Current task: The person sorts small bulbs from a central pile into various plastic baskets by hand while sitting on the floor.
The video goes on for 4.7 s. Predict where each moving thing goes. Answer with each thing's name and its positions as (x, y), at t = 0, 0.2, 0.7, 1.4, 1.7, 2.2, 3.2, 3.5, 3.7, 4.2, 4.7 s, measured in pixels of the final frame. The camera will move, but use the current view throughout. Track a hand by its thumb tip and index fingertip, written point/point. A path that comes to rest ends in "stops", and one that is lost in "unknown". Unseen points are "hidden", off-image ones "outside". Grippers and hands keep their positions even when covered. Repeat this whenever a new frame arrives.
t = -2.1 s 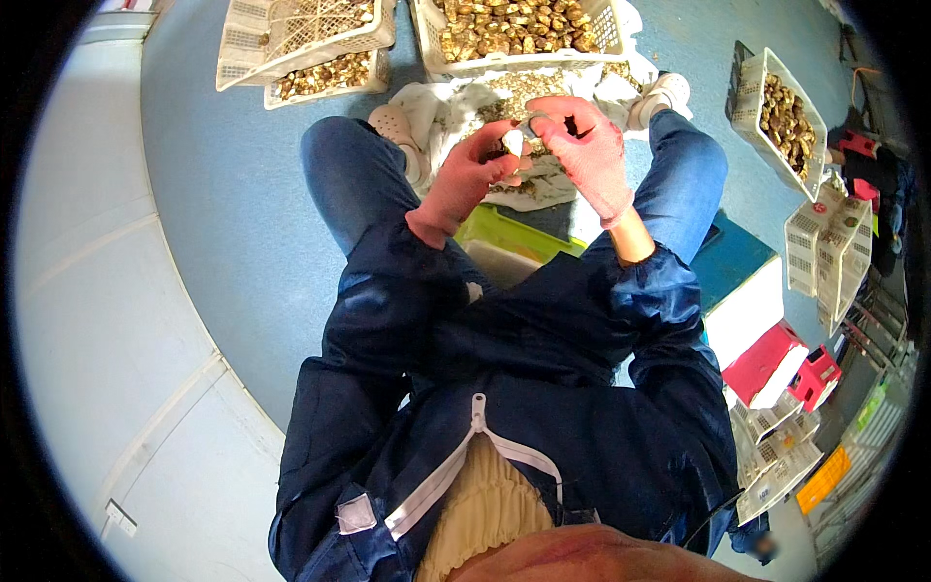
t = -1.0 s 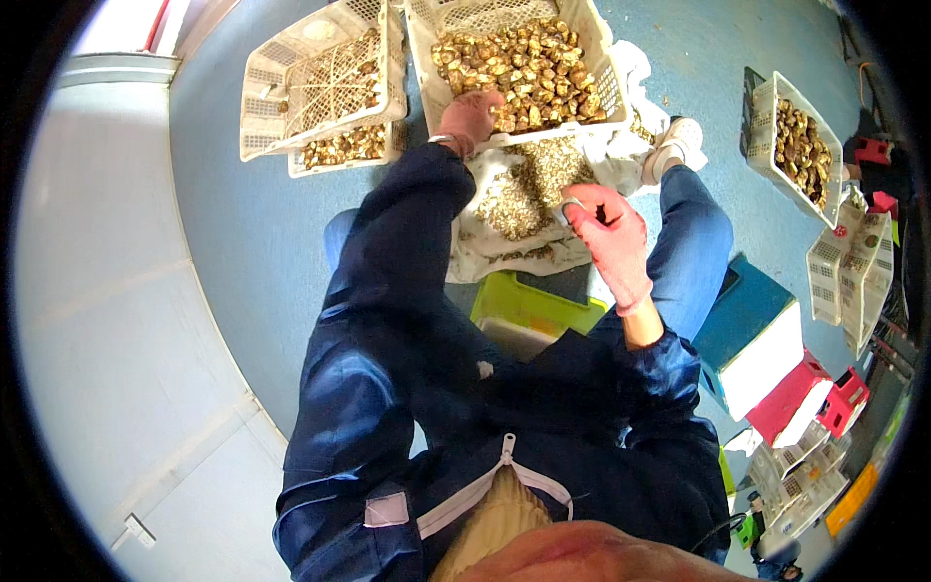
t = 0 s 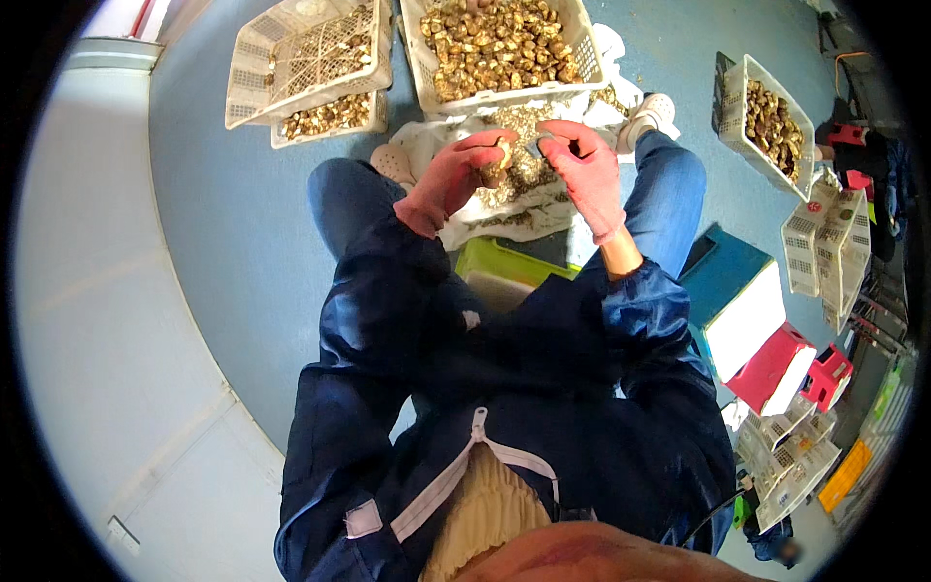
small curved metal peeling tool: (543, 143) (514, 160) (520, 156) (508, 161) (502, 166) (516, 154) (517, 152) (528, 148) (525, 149) (505, 167) (516, 157)
small brown and white bulb: (500, 154) (500, 176) (500, 172) (494, 174) (492, 178) (495, 174) (507, 178) (508, 179) (505, 181) (498, 186) (496, 178)
left hand: (499, 149)/(513, 138) (502, 174)/(513, 157) (501, 184)/(509, 165) (500, 182)/(495, 157) (499, 183)/(496, 159) (500, 183)/(494, 162) (509, 190)/(508, 162) (516, 206)/(514, 171) (508, 206)/(509, 172) (501, 182)/(508, 165) (508, 187)/(507, 174)
right hand: (543, 144)/(543, 127) (528, 160)/(526, 144) (526, 156)/(522, 142) (516, 161)/(512, 149) (516, 160)/(513, 147) (516, 161)/(513, 149) (522, 155)/(520, 143) (531, 152)/(525, 138) (523, 158)/(519, 145) stops

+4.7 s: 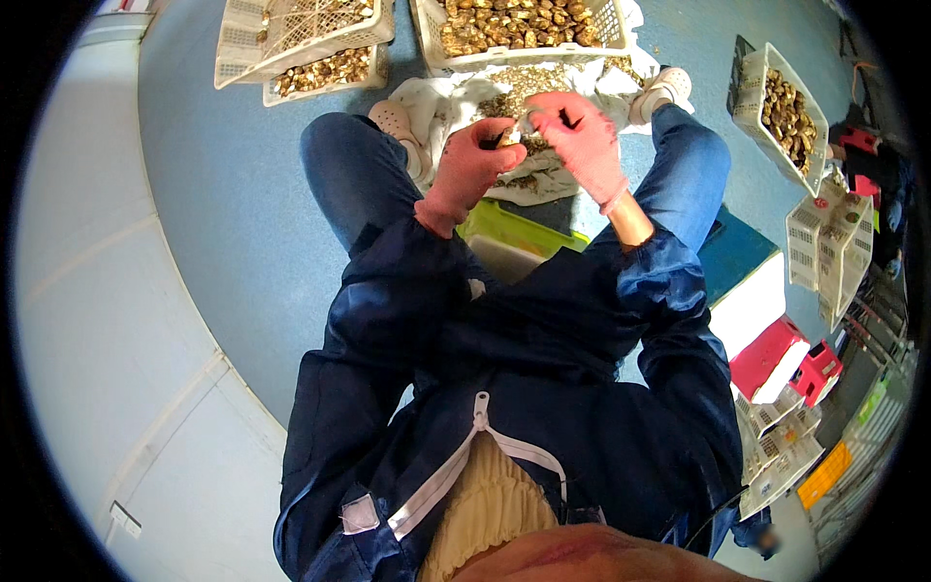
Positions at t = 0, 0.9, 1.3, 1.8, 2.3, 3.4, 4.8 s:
small curved metal peeling tool: (531, 118) (518, 125) (518, 135) (524, 125) (526, 122) (535, 126) (549, 111)
small brown and white bulb: (508, 140) (504, 144) (504, 147) (508, 142) (510, 141) (318, 7) hidden
left hand: (521, 150)/(519, 136) (518, 157)/(503, 138) (504, 153)/(492, 130) (513, 156)/(504, 131) (517, 154)/(514, 135) (331, 19)/outside (520, 104)/(529, 88)
right hand: (537, 119)/(533, 105) (523, 127)/(519, 112) (528, 131)/(524, 116) (533, 125)/(530, 110) (535, 124)/(530, 109) (539, 123)/(536, 113) (561, 108)/(545, 93)

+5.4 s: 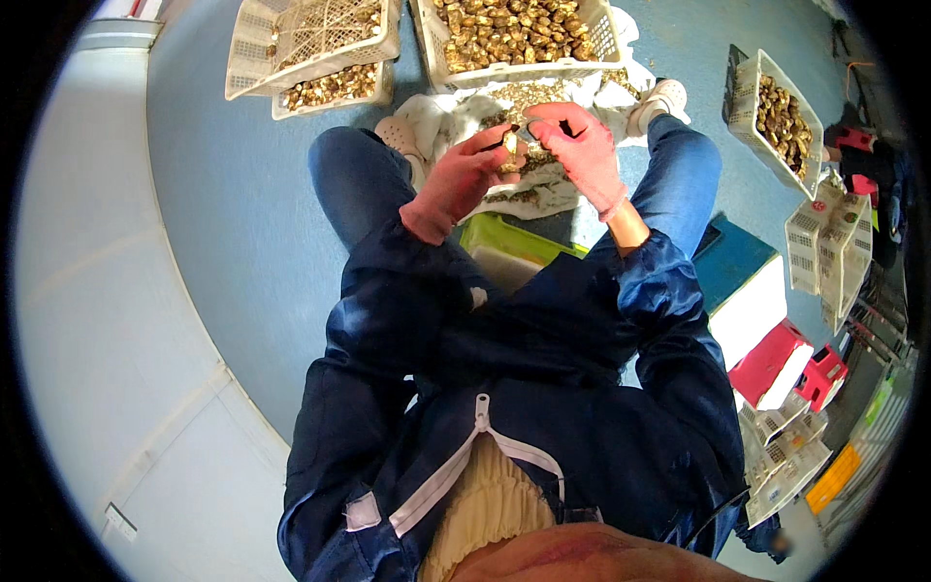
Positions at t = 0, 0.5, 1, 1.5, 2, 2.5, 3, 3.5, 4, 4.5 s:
left hand: (502, 144)/(513, 130) (508, 155)/(513, 136) (513, 162)/(517, 135) (512, 159)/(509, 135) (508, 142)/(512, 125) (507, 138)/(514, 122) (515, 154)/(522, 124) (529, 158)/(527, 129) (517, 151)/(520, 126) (518, 150)/(517, 124)

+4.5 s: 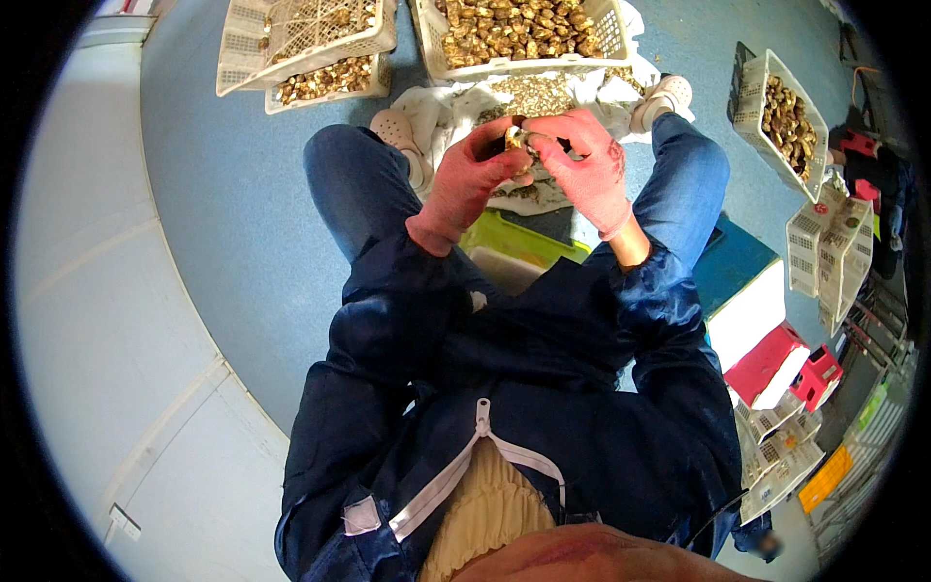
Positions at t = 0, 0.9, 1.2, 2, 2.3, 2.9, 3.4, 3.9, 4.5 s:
small curved metal peeling tool: (528, 141) (546, 115) (540, 121) (538, 121) (549, 118) (547, 131) (585, 113) (540, 134) (553, 127)
small brown and white bulb: hidden hidden hidden hidden hidden hidden (514, 40) (524, 142) (525, 151)
left hand: (521, 153)/(520, 124) (532, 165)/(522, 131) (529, 166)/(517, 131) (508, 152)/(512, 107) (511, 153)/(508, 109) (441, 19)/outside (522, 43)/(526, 38) (527, 155)/(536, 145) (524, 153)/(540, 150)
right hand: (546, 138)/(538, 123) (544, 127)/(540, 111) (540, 129)/(536, 114) (543, 123)/(540, 109) (550, 119)/(549, 109) (555, 128)/(551, 117) (594, 112)/(591, 100) (550, 135)/(549, 118) (562, 128)/(557, 113)

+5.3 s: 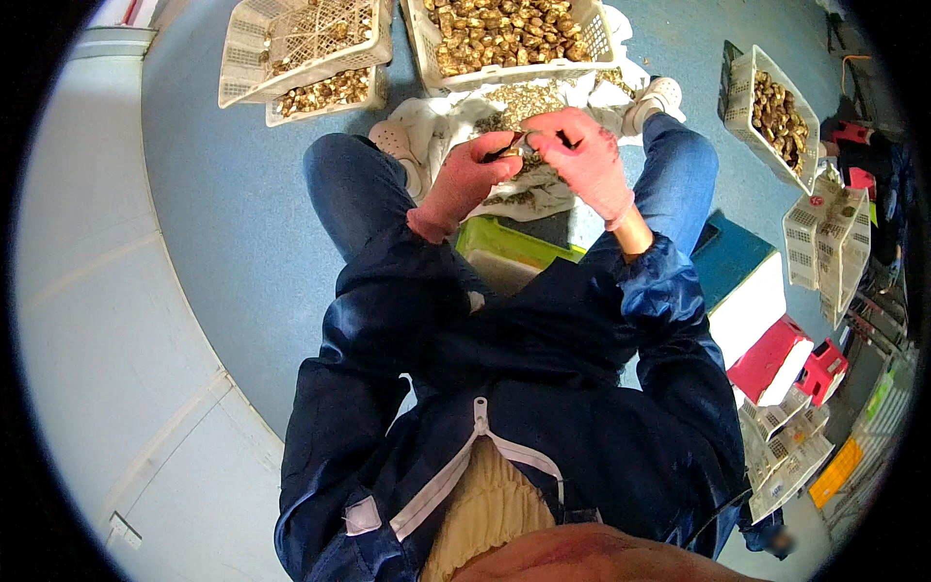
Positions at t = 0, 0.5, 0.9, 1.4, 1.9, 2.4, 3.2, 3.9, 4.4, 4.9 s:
small curved metal peeling tool: (527, 140) (521, 142) (527, 136) (526, 139) (521, 142) (520, 140) (529, 133) (556, 127) (567, 131) (581, 138)
small brown and white bulb: (508, 153) (501, 157) (510, 149) (513, 163) (512, 163) (509, 151) (501, 152) (375, 52) hidden hidden
left hand: (519, 164)/(527, 144) (512, 165)/(512, 147) (519, 160)/(522, 141) (509, 154)/(518, 133) (507, 160)/(520, 136) (516, 162)/(519, 140) (509, 167)/(502, 141) (391, 63)/(373, 37) (469, 24)/(474, 16) (497, 35)/(491, 27)
right hand: (535, 141)/(530, 124) (535, 141)/(527, 126) (535, 136)/(531, 122) (535, 140)/(528, 126) (530, 146)/(523, 130) (529, 143)/(523, 126) (534, 136)/(530, 121) (561, 129)/(558, 119) (573, 133)/(572, 119) (585, 142)/(582, 125)

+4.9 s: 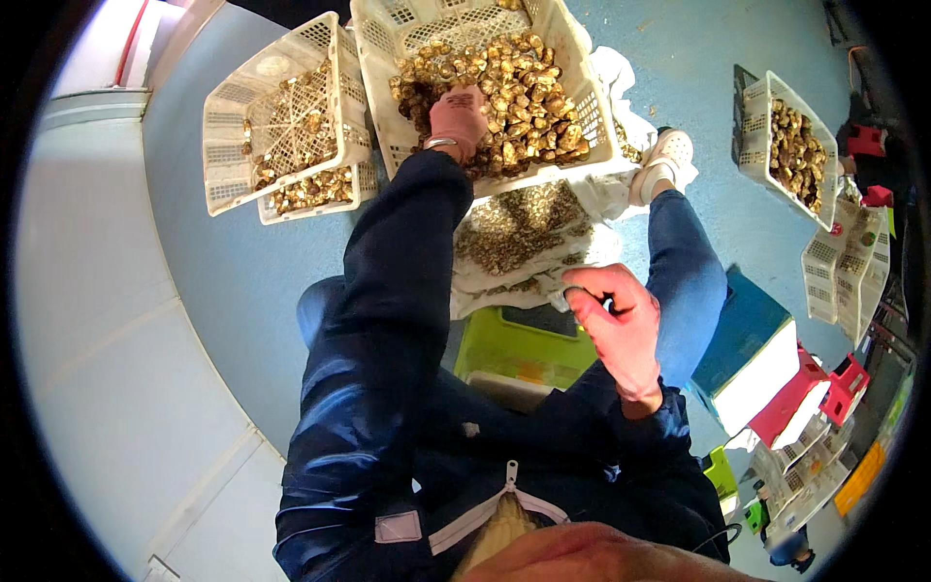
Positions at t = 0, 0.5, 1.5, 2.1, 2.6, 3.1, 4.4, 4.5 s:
small curved metal peeling tool: (570, 294) (541, 276) (510, 304) (502, 302) (503, 302) (508, 302) (490, 308) (502, 291)
small brown and white bulb: hidden (489, 261) (496, 303) (491, 305) (493, 310) (490, 309) (479, 304) (478, 303)
left hand: (482, 110)/(475, 101) (502, 288)/(498, 267) (494, 318)/(505, 281) (496, 320)/(507, 285) (481, 310)/(501, 278) (478, 308)/(502, 281) (493, 315)/(491, 287) (495, 316)/(494, 288)
right hand: (574, 299)/(572, 278) (547, 281)/(547, 255) (519, 308)/(514, 287) (515, 306)/(508, 289) (518, 308)/(511, 291) (520, 306)/(515, 288) (505, 314)/(496, 298) (512, 296)/(505, 278)

